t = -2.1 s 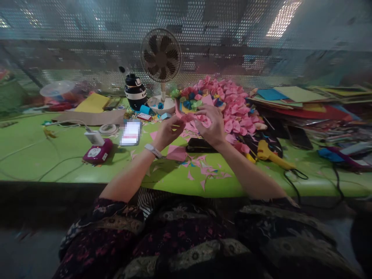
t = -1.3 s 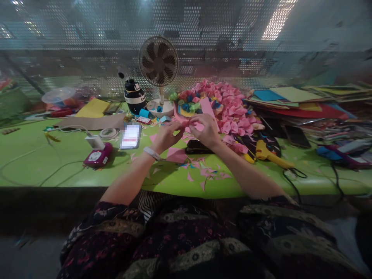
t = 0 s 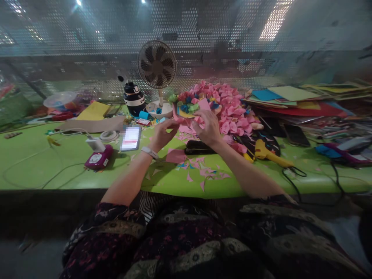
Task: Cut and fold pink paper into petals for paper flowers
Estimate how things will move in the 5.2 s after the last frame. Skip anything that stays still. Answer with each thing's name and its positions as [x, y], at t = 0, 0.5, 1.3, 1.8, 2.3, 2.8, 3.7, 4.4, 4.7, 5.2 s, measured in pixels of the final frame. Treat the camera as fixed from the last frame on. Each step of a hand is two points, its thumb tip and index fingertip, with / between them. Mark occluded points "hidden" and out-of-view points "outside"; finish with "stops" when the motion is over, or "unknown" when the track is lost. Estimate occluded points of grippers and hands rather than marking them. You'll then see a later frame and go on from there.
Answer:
folded pink paper petal: [184, 121] [185, 122] [183, 122] [184, 121] [183, 130] [197, 123] hidden hidden hidden hidden
left hand: [178, 127]/[180, 126] [180, 128]/[181, 125] [180, 126]/[177, 121] [176, 128]/[176, 125] [178, 138]/[180, 138] [176, 135]/[178, 135] [180, 124]/[180, 130] [189, 135]/[191, 131] [187, 132]/[191, 133] [188, 131]/[193, 134]
right hand: [191, 122]/[191, 117] [191, 125]/[188, 115] [190, 127]/[185, 118] [195, 121]/[194, 110] [191, 126]/[186, 119] [199, 126]/[198, 123] [180, 137]/[176, 137] [190, 131]/[193, 133] [189, 131]/[193, 134] [191, 128]/[196, 135]

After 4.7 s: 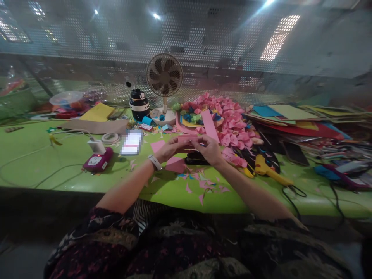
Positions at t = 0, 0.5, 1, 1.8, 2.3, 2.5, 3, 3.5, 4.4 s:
small pink paper rectangle: [188, 139] [188, 140] [188, 140] [187, 141] [189, 139] [189, 139] [193, 134] [190, 137] [195, 134]
left hand: [189, 142]/[192, 143] [190, 141]/[195, 144] [191, 141]/[195, 143] [192, 145]/[193, 147] [191, 142]/[191, 144] [190, 143]/[191, 143] [188, 141]/[185, 142] [190, 143]/[187, 144] [186, 137]/[183, 138]
right hand: [191, 141]/[195, 144] [193, 138]/[198, 145] [194, 139]/[197, 144] [194, 138]/[198, 140] [196, 136]/[199, 145] [191, 140]/[197, 147] [200, 134]/[205, 141] [189, 145]/[193, 146] [198, 137]/[201, 140]

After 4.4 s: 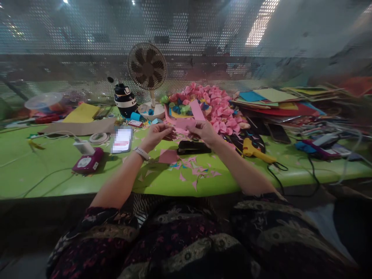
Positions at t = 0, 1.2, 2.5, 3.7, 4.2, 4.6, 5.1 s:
small pink paper rectangle: [183, 125] [178, 130] [178, 131] [166, 121] [166, 122] stops
left hand: [175, 128]/[172, 130] [179, 134]/[178, 137] [181, 137]/[182, 140] [171, 122]/[168, 126] [170, 123]/[168, 128] [170, 127]/[169, 130] [172, 127]/[169, 132]
right hand: [186, 127]/[190, 130] [181, 132]/[180, 132] [181, 130]/[186, 134] [198, 115]/[198, 119] [198, 137]/[194, 134] [199, 130]/[198, 128] [198, 138]/[196, 135]

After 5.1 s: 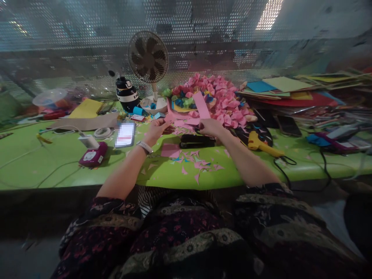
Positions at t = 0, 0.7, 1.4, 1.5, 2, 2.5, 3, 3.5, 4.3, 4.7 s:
black-handled scissors: [196, 127] [196, 128] [196, 119] [195, 117] [189, 125] [185, 121] stops
left hand: [175, 120]/[171, 125] [175, 121]/[172, 126] [172, 116]/[171, 119] [174, 118]/[172, 120] [181, 123]/[178, 126] [180, 120]/[176, 126] [177, 116]/[177, 120] stops
right hand: [201, 132]/[199, 128] [203, 135]/[202, 133] [198, 124]/[200, 124] [197, 124]/[199, 121] [190, 129]/[188, 128] [187, 125]/[185, 127] [186, 127]/[185, 129] [181, 131]/[187, 130] stops

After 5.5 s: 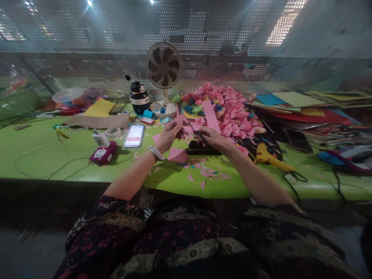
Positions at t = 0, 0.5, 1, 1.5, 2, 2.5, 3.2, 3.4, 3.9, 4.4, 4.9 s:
left hand: [186, 120]/[185, 126] [186, 120]/[185, 126] [186, 120]/[185, 125] [185, 120]/[182, 126] [183, 118]/[181, 126] [184, 120]/[182, 126] [185, 121]/[183, 127] [185, 121]/[182, 126] [181, 119]/[179, 125] [170, 117]/[175, 120] [170, 117]/[172, 120]
right hand: [192, 137]/[197, 139] [192, 137]/[198, 139] [192, 136]/[199, 139] [191, 136]/[199, 138] [191, 137]/[198, 139] [191, 137]/[199, 140] [191, 136]/[199, 140] [191, 135]/[199, 140] [191, 135]/[199, 137] [195, 130]/[203, 132] [191, 129]/[198, 130]

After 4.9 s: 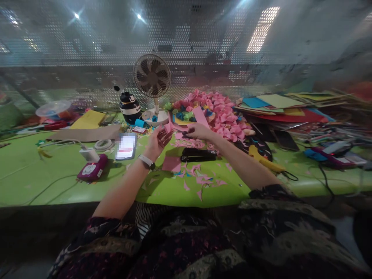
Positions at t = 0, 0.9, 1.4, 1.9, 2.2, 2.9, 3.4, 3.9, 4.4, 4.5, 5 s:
small pink paper rectangle: [169, 128] [170, 130] [173, 132] [172, 132] [168, 129] [170, 143] [171, 155] hidden hidden hidden hidden
black-handled scissors: [185, 133] [177, 145] [177, 145] [177, 145] [177, 145] [177, 145] [177, 145] [177, 145] hidden hidden hidden
small pink paper strip: hidden hidden hidden hidden hidden [190, 126] [180, 135] [171, 136] [174, 133] [175, 133] [177, 136]
left hand: [161, 125]/[164, 129] [166, 132]/[169, 131] [175, 139]/[176, 135] [181, 141]/[178, 135] [175, 131]/[173, 126] [173, 143]/[170, 142] [175, 149]/[165, 150] [174, 143]/[169, 146] [177, 131]/[179, 140] [173, 128]/[179, 137] [179, 137]/[178, 137]
right hand: [183, 136]/[191, 136] [180, 129]/[179, 128] [178, 134]/[176, 135] [177, 133]/[176, 134] [173, 135]/[177, 136] [190, 131]/[189, 129] [182, 139]/[180, 136] [180, 137]/[180, 136] [179, 134]/[176, 134] [179, 135]/[176, 135] [179, 138]/[180, 137]

